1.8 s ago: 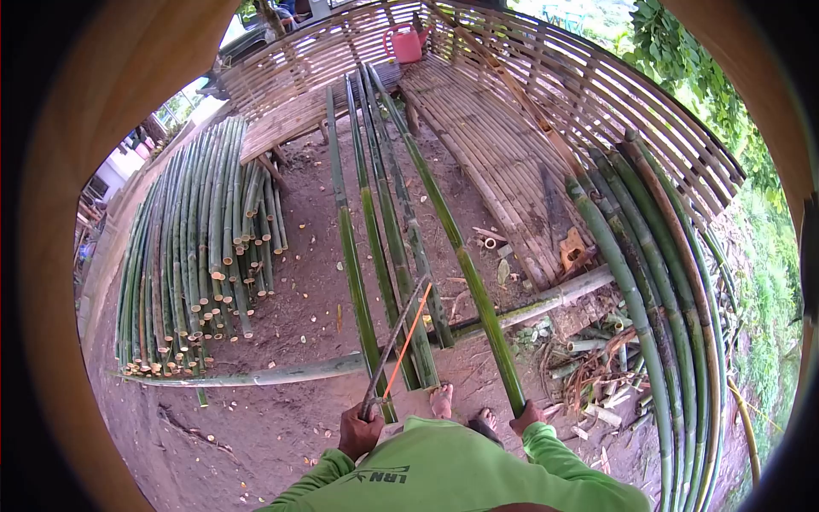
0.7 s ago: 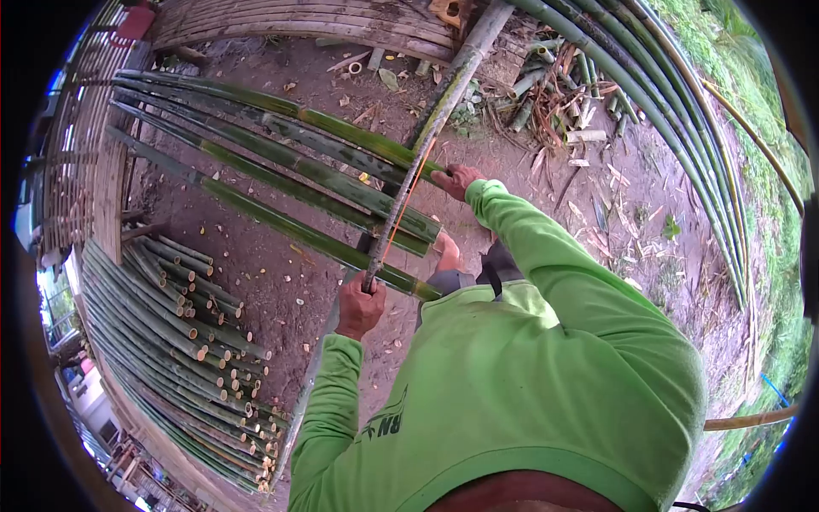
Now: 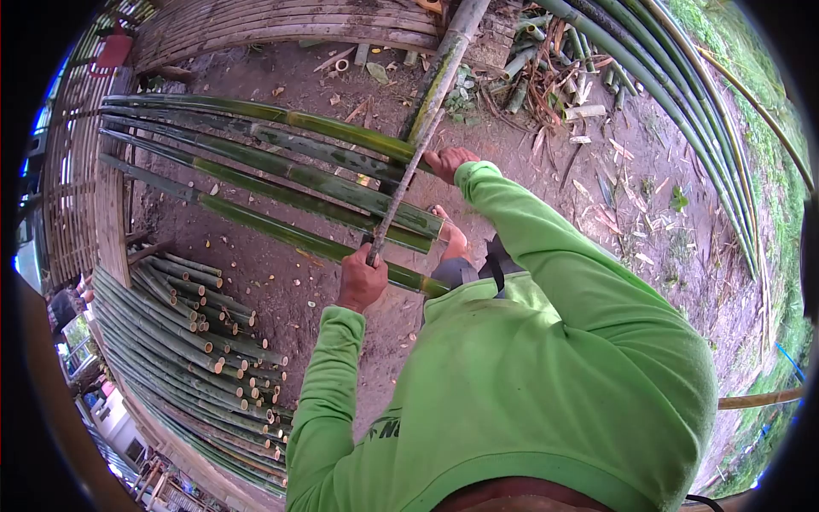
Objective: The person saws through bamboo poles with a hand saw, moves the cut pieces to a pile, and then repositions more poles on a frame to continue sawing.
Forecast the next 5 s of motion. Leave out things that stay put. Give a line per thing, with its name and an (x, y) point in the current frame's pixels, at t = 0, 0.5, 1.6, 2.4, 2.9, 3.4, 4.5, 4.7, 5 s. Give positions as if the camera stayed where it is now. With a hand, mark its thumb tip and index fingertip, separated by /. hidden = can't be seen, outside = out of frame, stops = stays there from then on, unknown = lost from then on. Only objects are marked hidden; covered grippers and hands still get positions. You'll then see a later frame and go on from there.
bow saw with orange blade: (406, 186) (420, 193) (448, 130) (421, 189) (448, 129) (434, 164) (426, 190) (434, 165) (435, 169)
glossy green bamboo pole: (292, 118) (304, 111) (298, 112) (291, 123) (292, 125) (292, 121) (286, 132) stops
short green bamboo offcut: hidden (564, 208) (562, 203) (558, 208) (561, 211) (558, 209) (573, 235) hidden hidden
left hand: (379, 259)/(373, 263) (393, 279)/(387, 282) (427, 185)/(423, 185) (390, 273)/(382, 277) (426, 178)/(421, 179) (407, 228)/(401, 231) (397, 259)/(391, 261) (404, 222)/(401, 224) (411, 232)/(405, 233)
right hand: (428, 158)/(444, 170) (467, 164)/(464, 157) (471, 162)/(468, 154) (468, 171)/(465, 166) (466, 172)/(464, 167) (467, 174)/(466, 168) (460, 182)/(458, 177) stops

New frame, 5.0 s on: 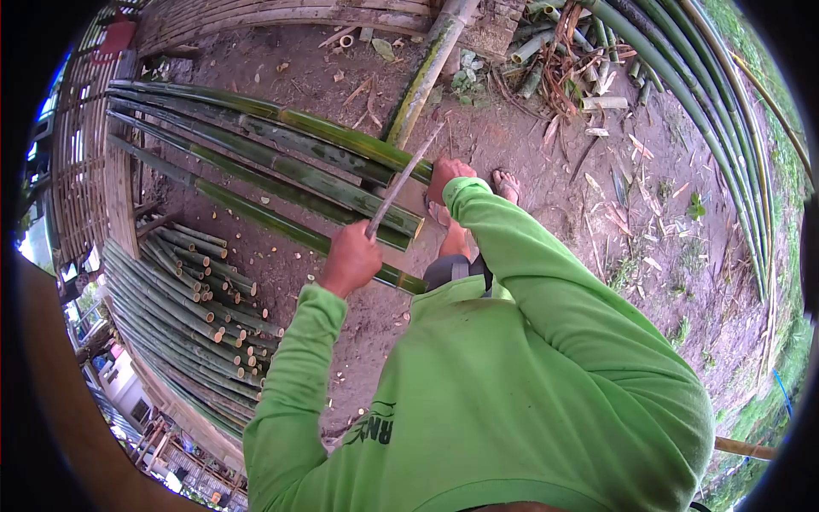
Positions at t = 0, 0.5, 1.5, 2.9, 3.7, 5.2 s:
bow saw with orange blade: (404, 175) (428, 148) (426, 157) (504, 150) outside outside
glossy green bamboo pole: (282, 116) (281, 118) (283, 113) (274, 107) (274, 107) (244, 144)
left hand: (374, 242)/(368, 243) (408, 199)/(405, 198) (412, 221)/(409, 220) (518, 255)/(506, 261) (467, 9)/(453, 1) (540, 303)/(506, 293)
right hand: (444, 184)/(443, 179) (447, 181)/(447, 176) (447, 188)/(450, 181) (644, 71)/(651, 47) (640, 174)/(644, 169) (240, 124)/(256, 130)

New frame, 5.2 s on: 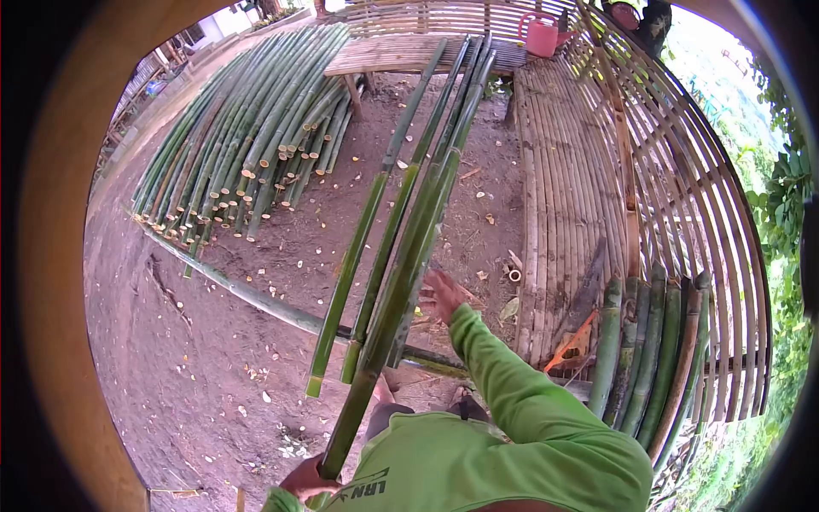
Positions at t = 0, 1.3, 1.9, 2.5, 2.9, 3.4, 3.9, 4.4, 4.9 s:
glossy green bamboo pole: (416, 250) (248, 220) (175, 211) (133, 173) hidden hidden hidden hidden hidden
green bamboo pole with grey tip: (375, 198) (375, 198) (375, 198) (375, 198) (375, 222) (328, 212) (289, 264) (180, 258) (123, 203)
left hand: (341, 488)/(338, 466) (300, 450)/(290, 446) (199, 304)/(189, 299) (267, 333)/(265, 331) (337, 356)/(333, 351) (265, 409)/(272, 390) (255, 450)/(246, 441) (236, 420)/(229, 419) (115, 260)/(100, 245)
right hand: (429, 271)/(426, 274) (240, 304)/(252, 289) (325, 338)/(325, 327) (325, 347)/(336, 333) (378, 362)/(387, 348) (342, 284)/(359, 270) (269, 306)/(278, 303) (178, 292)/(185, 282) (245, 341)/(254, 327)

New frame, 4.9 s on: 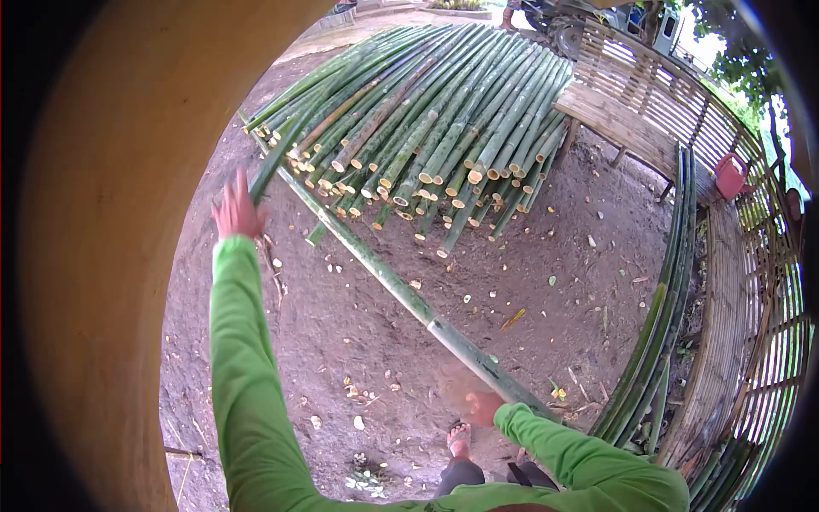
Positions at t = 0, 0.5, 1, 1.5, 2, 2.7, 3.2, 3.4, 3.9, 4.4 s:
green bamboo pole with grey tip: (305, 113) (345, 67) hidden hidden hidden hidden hidden hidden hidden hidden
slender green bamboo pole: (654, 314) (654, 314) (654, 314) (654, 317) (608, 370) (398, 283) (297, 173) (283, 109) (361, 56) hidden
thick green bamboo pole: (668, 314) (668, 314) (668, 314) (668, 314) (668, 314) (668, 314) (668, 314) (668, 314) (668, 314) (663, 344)
left hand: (258, 204)/(239, 164) (490, 378)/(480, 356) (574, 452)/(558, 433) (586, 450)/(580, 443) outside outside/(413, 511) (251, 362)/(235, 344) (246, 215)/(207, 193) (508, 461)/(502, 443) (589, 464)/(572, 453)
right hand: (462, 419)/(470, 399) (551, 419)/(562, 400) (587, 472)/(594, 458) (604, 467)/(611, 457) (603, 372)/(590, 378) (378, 326)/(380, 326) (463, 365)/(464, 369) (473, 388)/(474, 386) (590, 427)/(600, 419) (594, 493)/(602, 485)

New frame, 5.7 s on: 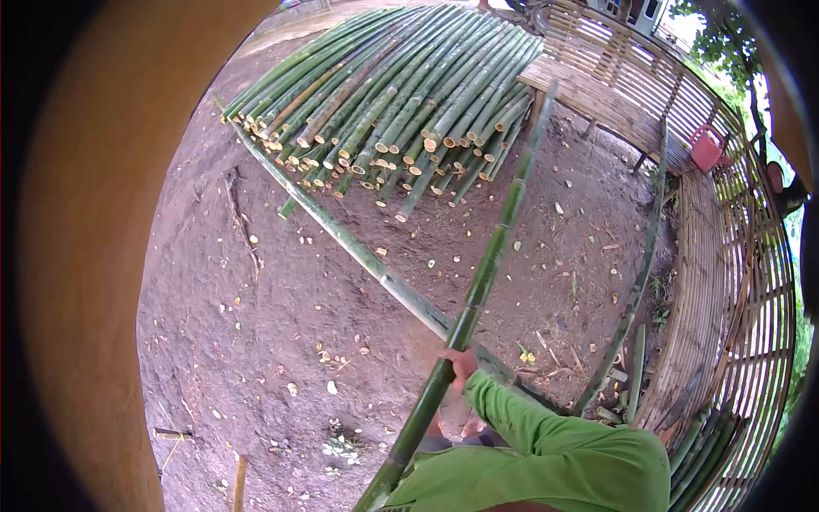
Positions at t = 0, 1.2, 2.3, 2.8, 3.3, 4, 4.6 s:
thick green bamboo pole: (488, 266) (273, 83) (390, 57) (390, 57) hidden hidden hidden
long dark mottled bamboo pole: (684, 479) (684, 479) (684, 479) (684, 479) (684, 479) (684, 479) outside
left hand: (358, 502)/(340, 492) (223, 182)/(191, 176) (334, 448)/(330, 447) (315, 427)/(311, 420) (373, 366)/(369, 357) (459, 411)/(456, 407) (520, 474)/(516, 471)
right hand: (442, 351)/(448, 344) (422, 329)/(432, 315) (494, 454)/(501, 433) (497, 449)/(507, 432) (521, 466)/(535, 461) outside outside

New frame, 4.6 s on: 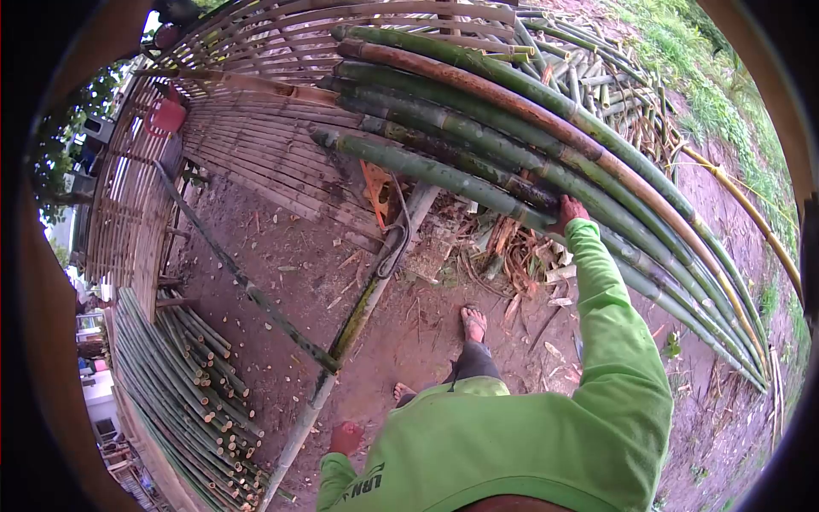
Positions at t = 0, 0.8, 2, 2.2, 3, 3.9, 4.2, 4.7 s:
long dark mottled bamboo pole: (544, 200) (325, 343) (221, 395) (254, 370) (252, 374) (346, 333) (302, 353) (272, 348)
left hand: (362, 429)/(360, 431) (386, 393)/(383, 392) (348, 385)/(349, 382) (337, 358)/(346, 360) (417, 405)/(415, 406) (434, 328)/(420, 322) (402, 318)/(388, 319) (378, 331)/(355, 331)
right hand: (549, 230)/(563, 196) (539, 308)/(543, 289) (466, 382)/(493, 348) (516, 405)/(545, 377) (511, 377)/(514, 360) (552, 377)/(558, 363) (526, 385)/(534, 367) (456, 382)/(467, 364)

